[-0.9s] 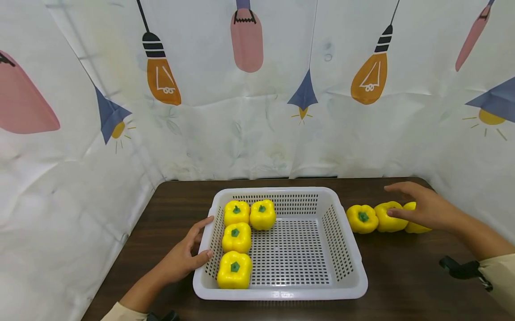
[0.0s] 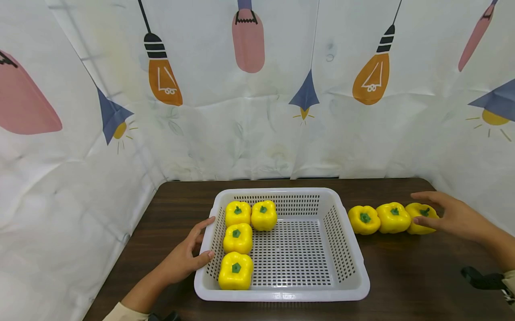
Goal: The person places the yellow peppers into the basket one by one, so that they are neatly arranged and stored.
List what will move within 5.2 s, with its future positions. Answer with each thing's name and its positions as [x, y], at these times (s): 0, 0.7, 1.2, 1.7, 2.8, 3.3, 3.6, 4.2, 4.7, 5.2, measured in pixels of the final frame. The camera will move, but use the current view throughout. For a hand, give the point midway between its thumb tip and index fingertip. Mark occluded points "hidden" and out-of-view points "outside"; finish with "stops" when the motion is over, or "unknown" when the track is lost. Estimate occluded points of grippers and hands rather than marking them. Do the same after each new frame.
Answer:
yellow bell pepper: [420, 218] [420, 218] [422, 218] [423, 219] [430, 198] [416, 194] [408, 195] [390, 193] [372, 196] [356, 201]
right hand: [407, 209] [412, 213] [416, 216] [419, 216] [427, 196] [413, 192] [406, 192] [388, 194] [368, 197] [350, 202]

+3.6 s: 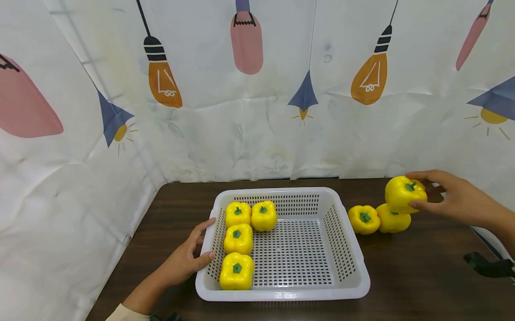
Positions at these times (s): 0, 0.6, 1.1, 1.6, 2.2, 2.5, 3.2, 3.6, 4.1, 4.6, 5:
yellow bell pepper: [405, 194] [387, 194] [368, 197] [352, 201] [334, 209] [327, 215] [311, 219] [301, 218] [290, 217] [279, 221] [274, 226]
right hand: [405, 191] [387, 193] [367, 197] [350, 202] [331, 209] [324, 216] [305, 220] [294, 219] [283, 218] [272, 222] [265, 227]

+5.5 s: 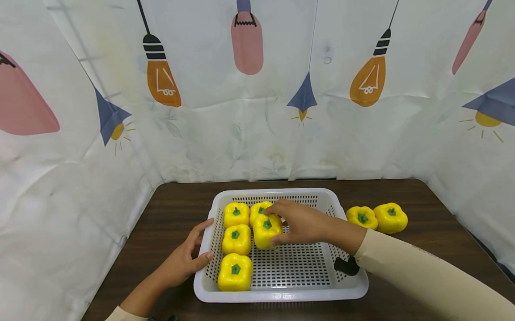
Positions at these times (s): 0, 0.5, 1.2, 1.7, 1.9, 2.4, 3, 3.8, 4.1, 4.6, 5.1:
right hand: [258, 232] [255, 235] [253, 241] [253, 242] [256, 240] [271, 231] [300, 220] [349, 209] [367, 209] [380, 213] [386, 215]

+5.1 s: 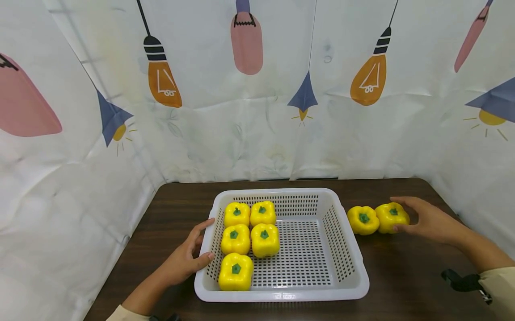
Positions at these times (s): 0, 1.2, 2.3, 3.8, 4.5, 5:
yellow bell pepper: [392, 218] [396, 217] [389, 206] [338, 229] [315, 247] [302, 255]
right hand: [387, 215] [397, 215] [391, 206] [335, 231] [311, 248] [298, 255]

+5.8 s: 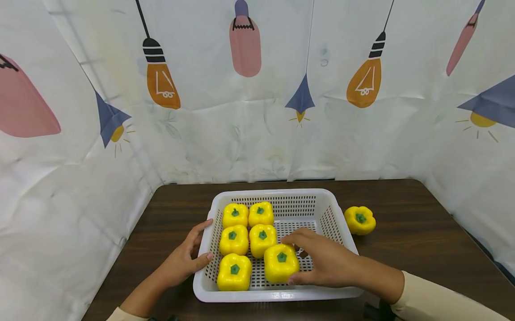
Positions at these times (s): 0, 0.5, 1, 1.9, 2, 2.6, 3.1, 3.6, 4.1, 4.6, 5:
yellow bell pepper: [281, 264] [272, 267] [267, 270] stops
right hand: [276, 264] [266, 267] [260, 269] [260, 270] [260, 270] [260, 269] [269, 260] [296, 243] [331, 221] [352, 212] [355, 216]

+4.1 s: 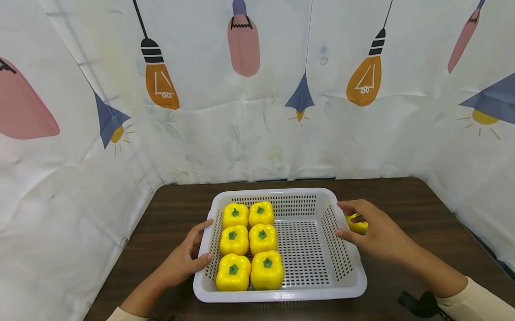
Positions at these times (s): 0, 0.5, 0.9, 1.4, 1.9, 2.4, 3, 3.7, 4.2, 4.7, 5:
yellow bell pepper: [358, 223] [358, 223] [358, 223] [360, 219] [361, 220] [362, 216] [363, 209] [347, 217] [332, 228] [317, 237] [310, 242]
right hand: [332, 221] [353, 211] [356, 215] [355, 218] [355, 220] [356, 217] [358, 210] [340, 219] [326, 232] [310, 241] [302, 246]

